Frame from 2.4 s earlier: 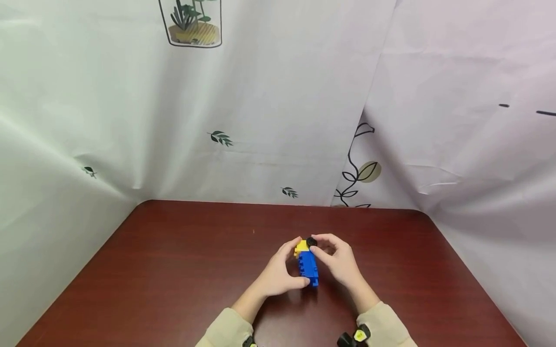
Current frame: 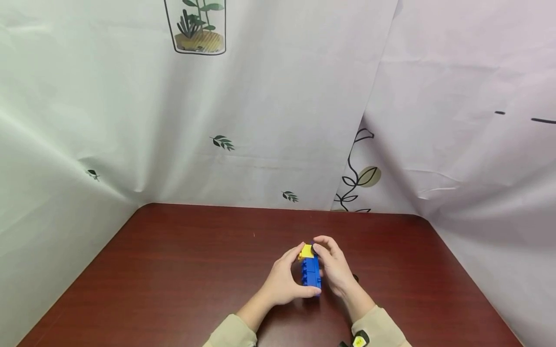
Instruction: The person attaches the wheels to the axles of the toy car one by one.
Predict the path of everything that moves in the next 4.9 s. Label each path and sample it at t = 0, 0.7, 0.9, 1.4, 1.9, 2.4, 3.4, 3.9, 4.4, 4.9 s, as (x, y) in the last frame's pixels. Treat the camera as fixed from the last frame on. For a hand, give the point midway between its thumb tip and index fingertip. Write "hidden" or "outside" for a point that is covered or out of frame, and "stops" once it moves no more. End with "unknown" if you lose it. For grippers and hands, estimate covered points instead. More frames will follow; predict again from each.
blue and yellow toy car: (310, 268) (310, 267) (311, 265) (300, 254) stops
black toy wheel: (314, 249) (314, 250) (314, 247) (304, 239) stops
black toy wheel: (355, 279) (355, 279) (355, 279) (355, 279) (355, 279) (354, 277) (352, 275) (344, 266) (331, 257) (326, 252)
left hand: (310, 267) (309, 265) (308, 263) (297, 254) stops
right hand: (312, 245) (312, 243) (312, 242) (322, 251) (336, 261) (343, 270) (348, 281) (340, 271) (326, 260) (322, 254)

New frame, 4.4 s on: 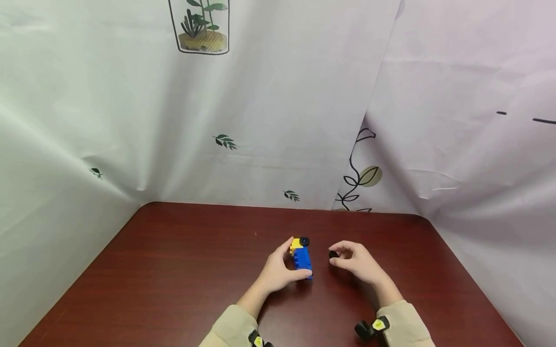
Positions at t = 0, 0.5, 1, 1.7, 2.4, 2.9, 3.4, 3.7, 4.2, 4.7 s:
black toy wheel: (334, 255) (329, 250) (326, 251) (321, 253) (315, 256) (311, 261) stops
right hand: (328, 259) (324, 253) (321, 253) (319, 257) (310, 259) (306, 262) (308, 259) (307, 257) (306, 258) (303, 255)

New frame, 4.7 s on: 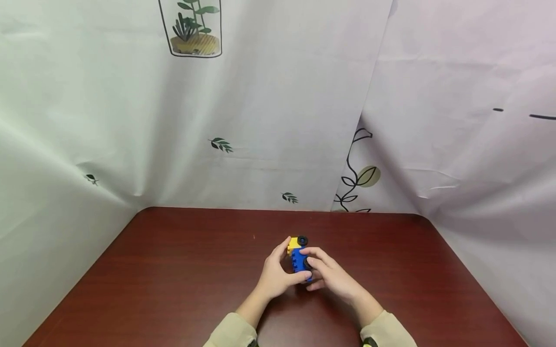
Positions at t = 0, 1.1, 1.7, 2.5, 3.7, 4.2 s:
black toy wheel: (302, 241) (302, 242) (302, 243) (294, 235) (289, 235) hidden
black toy wheel: (308, 263) (309, 265) (309, 266) (303, 252) (311, 239) hidden
left hand: (296, 255) (296, 257) (296, 258) (289, 249) (282, 245) (282, 254)
right hand: (300, 258) (301, 258) (302, 260) (309, 256) (314, 252) (313, 258)

